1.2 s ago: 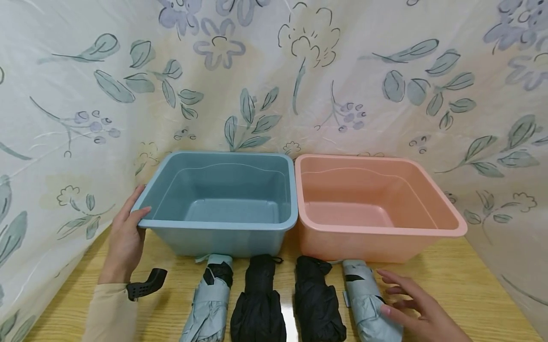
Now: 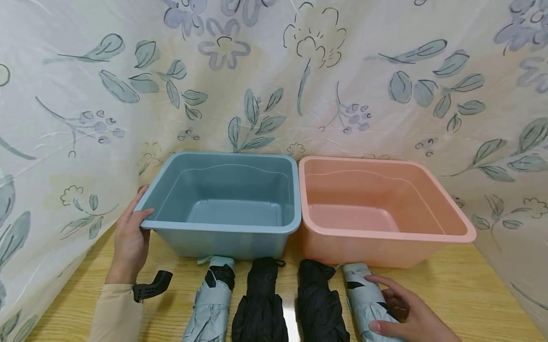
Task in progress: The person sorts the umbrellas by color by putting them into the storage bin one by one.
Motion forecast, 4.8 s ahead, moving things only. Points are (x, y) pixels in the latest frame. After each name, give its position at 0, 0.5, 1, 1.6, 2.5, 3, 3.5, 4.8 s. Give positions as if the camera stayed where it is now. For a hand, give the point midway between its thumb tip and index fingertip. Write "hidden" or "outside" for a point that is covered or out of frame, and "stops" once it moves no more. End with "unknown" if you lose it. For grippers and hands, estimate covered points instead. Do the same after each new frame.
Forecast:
light blue folded umbrella: (369, 306) (367, 306) (369, 306) (369, 305) (371, 305) (370, 305) (310, 257) (192, 187)
right hand: (372, 294) (369, 296) (370, 296) (372, 294) (371, 308) (373, 306) (308, 246) (184, 173)

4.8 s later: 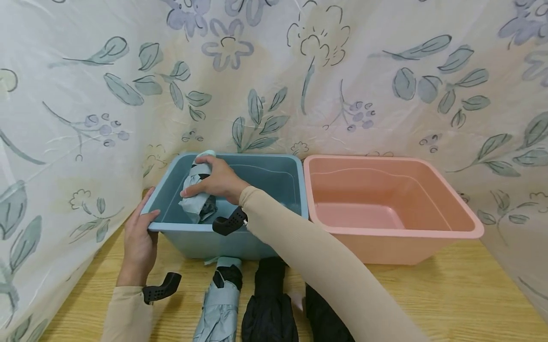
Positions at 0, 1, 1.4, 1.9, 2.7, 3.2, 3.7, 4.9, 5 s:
light blue folded umbrella: (199, 189) (190, 192) (188, 202) (187, 211) (197, 212) stops
right hand: (188, 176) (181, 185) (185, 193) (180, 199) (176, 192) (173, 186) (208, 190) (330, 278) (332, 279)

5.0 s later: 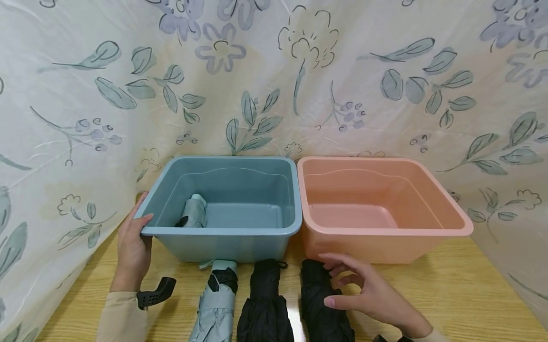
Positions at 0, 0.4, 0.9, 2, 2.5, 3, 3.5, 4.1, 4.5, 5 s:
black folded umbrella: (324, 306) (322, 301) (322, 301) (318, 302) (320, 298) (322, 297) (323, 292) (330, 294) (341, 289) (357, 227)
right hand: (326, 276) (316, 284) (313, 287) (306, 289) (308, 285) (308, 283) (311, 278) (322, 281) (334, 270) (348, 207)

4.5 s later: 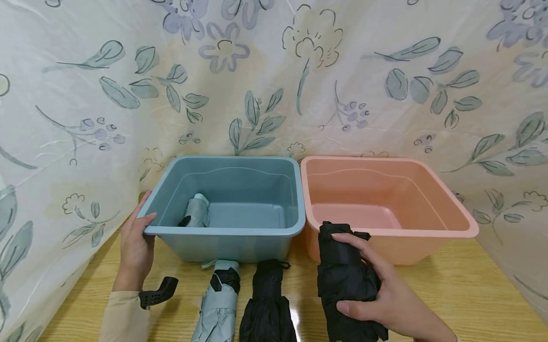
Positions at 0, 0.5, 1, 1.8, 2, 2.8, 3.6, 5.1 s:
black folded umbrella: (348, 284) (363, 222) (350, 177) (327, 189) (327, 191) (326, 201) (323, 204) (320, 207)
right hand: (340, 266) (353, 203) (337, 161) (313, 176) (312, 179) (311, 193) (310, 196) (316, 179)

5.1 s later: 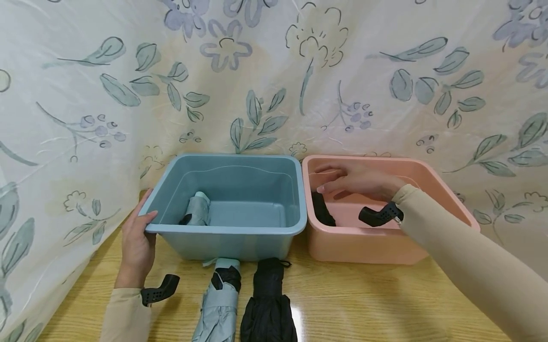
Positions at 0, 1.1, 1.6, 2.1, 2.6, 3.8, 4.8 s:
right hand: (318, 180) (320, 247) (288, 285) (272, 292) (262, 293) (255, 302) (250, 309)

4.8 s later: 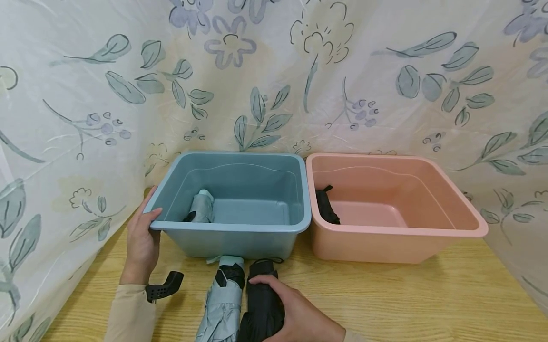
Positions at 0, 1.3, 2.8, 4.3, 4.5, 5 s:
black folded umbrella: (262, 305) (272, 299) (369, 203) (351, 204) stops
right hand: (252, 307) (264, 304) (360, 194) (340, 201) stops

